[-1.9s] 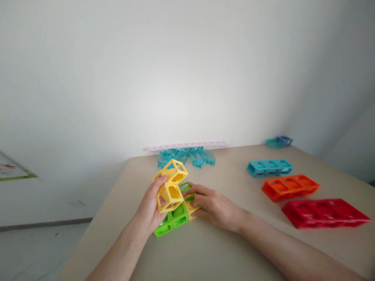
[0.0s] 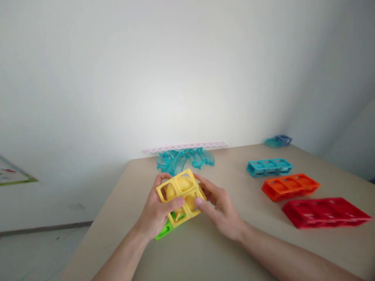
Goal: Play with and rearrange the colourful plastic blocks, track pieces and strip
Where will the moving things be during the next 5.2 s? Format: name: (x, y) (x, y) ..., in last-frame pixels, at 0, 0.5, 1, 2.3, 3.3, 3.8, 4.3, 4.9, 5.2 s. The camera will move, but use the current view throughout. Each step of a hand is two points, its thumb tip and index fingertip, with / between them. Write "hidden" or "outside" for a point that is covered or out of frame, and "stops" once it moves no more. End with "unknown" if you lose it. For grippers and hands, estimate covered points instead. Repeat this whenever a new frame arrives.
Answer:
yellow multi-cube frame block: (178, 194) (186, 201) (188, 199) (258, 146) stops
single yellow frame cube: (195, 201) (200, 212) (200, 212) hidden hidden hidden hidden hidden hidden
green multi-cube frame block: (166, 228) (166, 228) (166, 228) (166, 228) (182, 205) (182, 187) (184, 174) (183, 176) (181, 172)
single green frame cube: (184, 192) (184, 192) (184, 192) (184, 192) (201, 182) (196, 191) (191, 200) (191, 190) (193, 192)
left hand: (186, 199)/(172, 180) (186, 198)/(177, 175) (185, 196)/(180, 180) (163, 183)/(164, 181) (176, 182)/(175, 191) (177, 184)/(170, 178) (177, 188)/(171, 185) (182, 189)/(176, 186) (181, 187)/(178, 182)
right hand: (196, 200)/(193, 176) (195, 194)/(202, 203) (197, 194)/(203, 205) (191, 198)/(190, 184) (196, 178)/(205, 186) (194, 194)/(202, 188) (192, 187)/(188, 198) (194, 187)/(192, 190) (195, 187)/(195, 194)

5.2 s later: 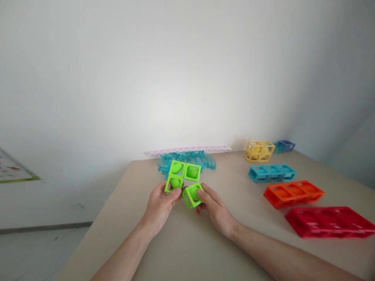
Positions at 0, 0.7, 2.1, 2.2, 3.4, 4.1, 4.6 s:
green multi-cube frame block: (182, 175) (183, 183) (175, 196) (177, 197) (173, 195) (173, 191) (171, 189)
single green frame cube: (193, 195) (188, 195) (201, 190) (201, 189) (194, 200) (191, 197) (193, 192)
left hand: (181, 189)/(178, 185) (181, 192)/(174, 184) (176, 185)/(179, 190) (177, 187)/(180, 190) (172, 182)/(175, 184) (175, 187)/(168, 175) (175, 187)/(165, 175)
right hand: (195, 191)/(195, 198) (202, 188)/(202, 181) (200, 198)/(193, 182) (200, 198)/(191, 183) (197, 203)/(191, 186) (193, 208)/(190, 184) (189, 204)/(193, 190)

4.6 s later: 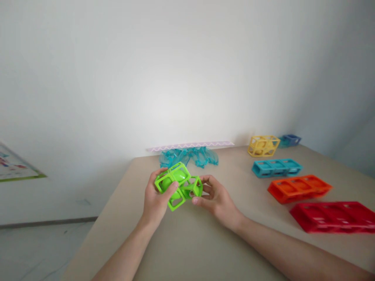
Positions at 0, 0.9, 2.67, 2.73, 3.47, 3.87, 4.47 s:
green multi-cube frame block: (173, 184) (189, 185) (235, 156) (236, 154) (239, 152) stops
left hand: (177, 183)/(167, 171) (192, 196)/(187, 180) (193, 201)/(192, 181) (192, 200)/(191, 181) (186, 188)/(187, 183) (172, 177)/(166, 171) (172, 173)/(166, 169)
right hand: (192, 199)/(196, 185) (200, 184)/(202, 192) (247, 151)/(241, 148) (246, 150)/(241, 147) (210, 173)/(213, 158) (212, 165)/(210, 151) (207, 167)/(201, 166)

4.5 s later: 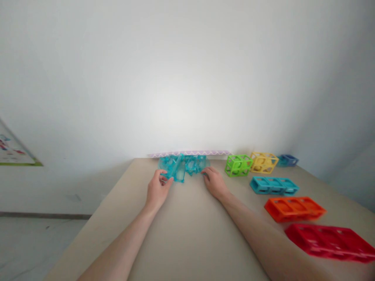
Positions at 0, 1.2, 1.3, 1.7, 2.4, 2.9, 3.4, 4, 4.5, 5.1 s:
long purple and white strip: (189, 154) (192, 149) (190, 150) (186, 145) (130, 210) (119, 210) (121, 206) stops
left hand: (172, 178)/(167, 173) (165, 176)/(162, 171) (165, 176)/(162, 172) (164, 174)/(160, 171) (144, 174)/(143, 177) (137, 181)/(137, 175) (174, 178)/(169, 170) (167, 173)/(166, 170) (159, 176)/(159, 170) (171, 178)/(173, 170)
right hand: (206, 176)/(200, 175) (208, 145)/(212, 147) (208, 146)/(210, 149) (214, 139)/(212, 145) (141, 230)/(128, 223) (187, 184)/(181, 175) (195, 167)/(198, 163) (198, 170)/(200, 164) (177, 184)/(174, 177) (182, 171)/(185, 172)

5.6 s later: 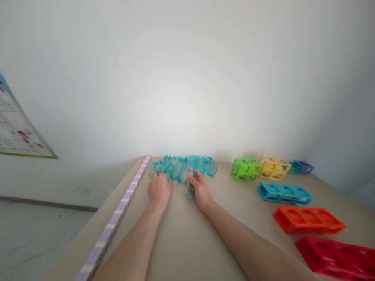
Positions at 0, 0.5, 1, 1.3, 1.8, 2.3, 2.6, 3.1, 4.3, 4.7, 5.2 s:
green multi-cube frame block: (246, 169) (246, 169) (246, 169) (246, 169) (246, 169) (246, 169) (246, 169) (248, 161) (244, 163) stops
straight clear teal track piece: (192, 179) (194, 175) (188, 177) (185, 177) (185, 177) (185, 176) (187, 177) (195, 181) (227, 183) (235, 184) (235, 184)
straight clear teal track piece: (176, 168) (176, 164) (184, 177) (181, 177) (181, 177) (181, 176) (181, 177) (190, 180) (225, 180) (234, 180) (234, 180)
straight clear teal track piece: hidden hidden hidden hidden hidden hidden hidden hidden (200, 166) (195, 164) (193, 161)
curved clear teal track piece: (157, 169) (159, 177) stops
left hand: (170, 179)/(166, 178) (178, 169)/(180, 171) (185, 170)/(187, 181) (181, 170)/(183, 180) (183, 172)/(183, 181) (184, 171)/(182, 181) (185, 173)/(184, 181) (193, 178)/(189, 186) (195, 179)/(195, 181) (182, 181)/(181, 173) (182, 174)/(182, 174)
right hand: (189, 172)/(188, 171) (190, 171)/(193, 176) (190, 173)/(187, 164) (188, 173)/(188, 182) (188, 173)/(189, 185) (187, 173)/(187, 185) (202, 167)/(197, 163) (237, 163)/(238, 154) (222, 178)/(216, 171) (194, 173)/(197, 169) (193, 169)/(195, 165)

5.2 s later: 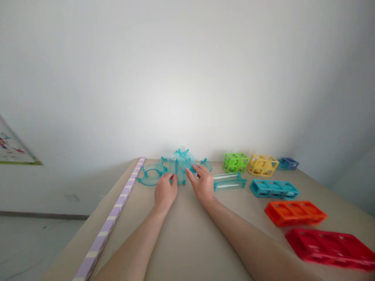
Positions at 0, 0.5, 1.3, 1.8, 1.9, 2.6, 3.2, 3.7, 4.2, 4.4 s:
straight clear teal track piece: (188, 162) (183, 170) (181, 170) (215, 193) (228, 205) (229, 212) (237, 208) stops
straight clear teal track piece: (180, 172) (176, 167) (176, 168) (217, 190) (229, 201) (229, 209) (237, 202) stops
curved clear teal track piece: hidden hidden hidden (180, 168) (180, 168) (180, 168) (177, 170) (169, 171) (172, 163) (175, 163)
left hand: (177, 175)/(177, 175) (179, 170)/(178, 165) (180, 171)/(179, 166) (182, 175)/(188, 177) (181, 175)/(186, 175) (181, 178)/(185, 176) (166, 176)/(168, 171) (171, 174)/(169, 171) (169, 169)/(167, 168) (176, 170)/(175, 169)
right hand: (188, 169)/(189, 166) (181, 176)/(185, 181) (182, 176)/(180, 166) (209, 183)/(194, 175) (220, 195)/(202, 191) (223, 208)/(218, 206) (181, 186)/(178, 180) (182, 181)/(183, 173) (187, 179)/(185, 167) (184, 177)/(180, 168)

